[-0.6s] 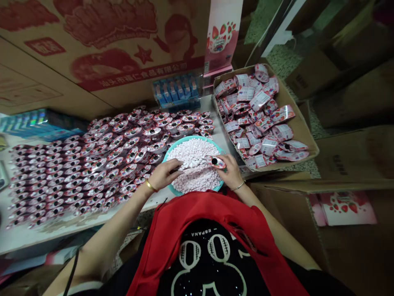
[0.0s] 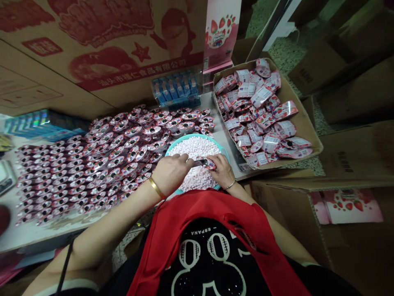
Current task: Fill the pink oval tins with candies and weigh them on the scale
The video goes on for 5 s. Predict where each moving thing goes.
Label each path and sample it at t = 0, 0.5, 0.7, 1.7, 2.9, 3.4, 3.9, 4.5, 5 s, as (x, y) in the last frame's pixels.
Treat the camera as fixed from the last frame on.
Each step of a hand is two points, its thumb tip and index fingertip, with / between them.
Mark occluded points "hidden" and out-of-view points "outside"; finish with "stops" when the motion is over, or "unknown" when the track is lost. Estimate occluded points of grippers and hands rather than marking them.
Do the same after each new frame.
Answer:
narrow metal scoop: (195, 164) (184, 170) (184, 169) (189, 161) (138, 171) (179, 173) (187, 168) (190, 164) (195, 163)
pink oval tin: (209, 164) (209, 155) (207, 157) (208, 163) hidden hidden hidden hidden hidden
pink oval tin: hidden hidden hidden hidden (258, 133) (263, 133) (230, 154) (215, 162) (210, 165)
left hand: (186, 165)/(188, 166) (184, 170)/(185, 167) (187, 170)/(188, 165) (179, 165)/(181, 166) (141, 182)/(137, 173) (178, 176)/(178, 174) (189, 171)/(189, 168) (184, 169)/(185, 164) (187, 166)/(186, 167)
right hand: (211, 168)/(206, 157) (205, 161)/(209, 151) (204, 163)/(207, 152) (205, 166)/(203, 157) (250, 138)/(257, 134) (257, 135)/(272, 129) (227, 158)/(232, 150) (216, 168)/(215, 160) (214, 170)/(209, 161)

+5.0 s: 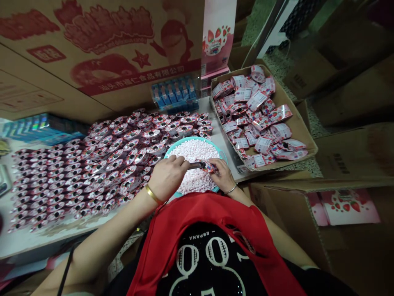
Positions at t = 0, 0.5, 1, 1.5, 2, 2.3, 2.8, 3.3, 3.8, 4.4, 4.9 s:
narrow metal scoop: (193, 165) (181, 168) (188, 170) (192, 164) (184, 158) (192, 173) (147, 165) (172, 174) (183, 172) (189, 169) (193, 166)
pink oval tin: (208, 167) (206, 155) (216, 156) (206, 164) (203, 164) (192, 177) hidden hidden hidden hidden hidden
pink oval tin: hidden hidden hidden hidden hidden hidden hidden (250, 158) (250, 146) (221, 160) (206, 166)
left hand: (185, 168)/(184, 169) (182, 171)/(182, 169) (183, 172)/(184, 165) (184, 167)/(187, 161) (182, 168)/(179, 159) (183, 181)/(182, 170) (143, 175)/(139, 169) (166, 178)/(166, 173) (184, 174)/(184, 171) (184, 173)/(185, 168) (185, 169)/(183, 169)
right hand: (213, 172)/(207, 163) (205, 159)/(209, 152) (214, 163)/(218, 154) (210, 169)/(206, 160) (206, 170)/(205, 161) (191, 180)/(187, 168) (193, 168)/(192, 164) (244, 156)/(249, 152) (244, 145)/(254, 140) (219, 165)/(221, 156) (209, 170)/(204, 161)

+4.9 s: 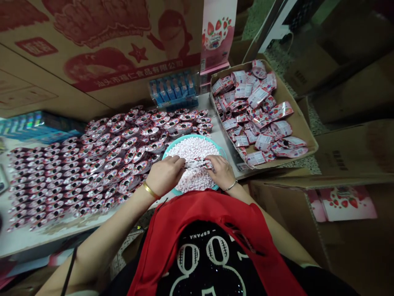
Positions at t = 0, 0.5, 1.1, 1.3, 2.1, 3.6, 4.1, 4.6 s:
narrow metal scoop: (193, 164) (174, 160) (184, 167) (190, 167) (189, 164) (54, 170) (120, 169) (175, 168)
pink oval tin: (206, 164) (208, 161) (206, 156) (213, 156) (205, 164) (65, 170) hidden hidden
left hand: (185, 168)/(183, 167) (169, 166)/(168, 164) (187, 169)/(188, 164) (185, 171)/(186, 166) (183, 169)/(181, 170) (65, 171)/(57, 174) unknown
right hand: (209, 168)/(204, 159) (209, 165)/(208, 156) (204, 162)/(208, 153) (210, 162)/(213, 153) (206, 168)/(203, 159) (209, 152)/(210, 144) (255, 136)/(265, 131) (259, 132)/(266, 122)

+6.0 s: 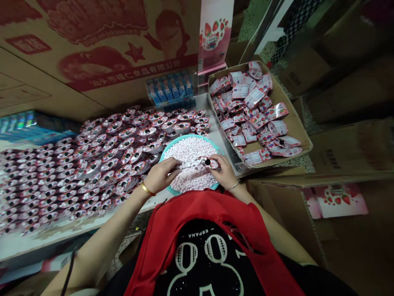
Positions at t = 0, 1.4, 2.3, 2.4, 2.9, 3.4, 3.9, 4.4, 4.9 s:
narrow metal scoop: (187, 166) (189, 166) (176, 163) (173, 168) (181, 169) (184, 167) (190, 173) (134, 187) (162, 166)
pink oval tin: (210, 163) (216, 159) (209, 163) (213, 161) (212, 161) (200, 164) (190, 174) hidden hidden
left hand: (180, 170)/(182, 165) (182, 170)/(183, 166) (170, 168)/(171, 165) (169, 171)/(170, 170) (175, 173)/(176, 169) (176, 169)/(177, 172) (183, 183)/(182, 173) (134, 194)/(131, 187) (160, 175)/(155, 167)
right hand: (211, 167)/(210, 159) (212, 165)/(215, 155) (210, 167)/(209, 158) (211, 165)/(213, 156) (211, 165)/(212, 156) (203, 168)/(200, 159) (188, 180)/(187, 163) (213, 149)/(211, 149) (203, 154)/(199, 151)

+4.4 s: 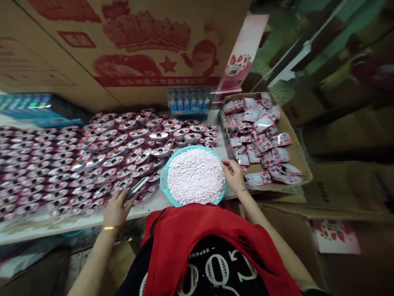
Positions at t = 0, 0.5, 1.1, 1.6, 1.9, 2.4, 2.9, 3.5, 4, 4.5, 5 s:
narrow metal scoop: (136, 188) (170, 171) (177, 178) (183, 176) (184, 178) (192, 176) (196, 175) (211, 181) (201, 209) (200, 186) (183, 183)
pink oval tin: hidden hidden (263, 138) (245, 156) (234, 166) (233, 173) (223, 177) (218, 182) (223, 187) (213, 172) (219, 173)
left hand: (135, 196)/(132, 188) (167, 180)/(163, 171) (171, 184)/(171, 176) (181, 180)/(182, 178) (187, 180)/(188, 177) (194, 179)/(194, 176) (189, 179)/(191, 174) (201, 180)/(200, 183) (194, 213)/(194, 211) (197, 189)/(196, 185) (181, 188)/(182, 186)
right hand: (224, 164)/(222, 163) (214, 167)/(210, 163) (256, 143)/(263, 135) (241, 157)/(249, 151) (243, 165)/(238, 159) (232, 179)/(238, 170) (220, 182)/(225, 176) (218, 186)/(218, 177) (221, 191)/(223, 184) (212, 177)/(212, 169) (217, 176)/(218, 170)

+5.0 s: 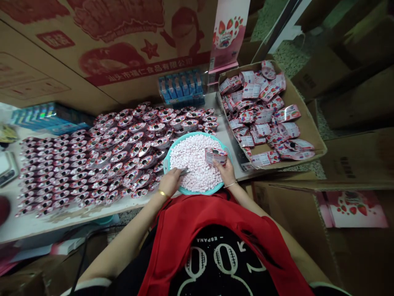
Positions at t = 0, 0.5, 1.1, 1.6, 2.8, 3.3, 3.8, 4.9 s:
narrow metal scoop: (183, 171) (195, 165) (197, 162) (195, 161) (52, 161) (116, 164) (175, 168) (193, 166)
pink oval tin: (216, 157) (223, 154) (213, 162) (212, 161) (64, 166) hidden hidden hidden
pink oval tin: hidden hidden hidden hidden hidden (285, 123) (259, 124) (222, 160)
left hand: (181, 176)/(183, 174) (190, 170)/(191, 163) (189, 163)/(190, 161) (185, 165)/(186, 164) (68, 165)/(61, 167) unknown
right hand: (214, 160)/(216, 154) (219, 162)/(223, 153) (210, 166)/(212, 158) (208, 167)/(210, 157) (213, 155)/(215, 148) (277, 121)/(284, 120) (254, 126)/(258, 127) (222, 166)/(223, 157)

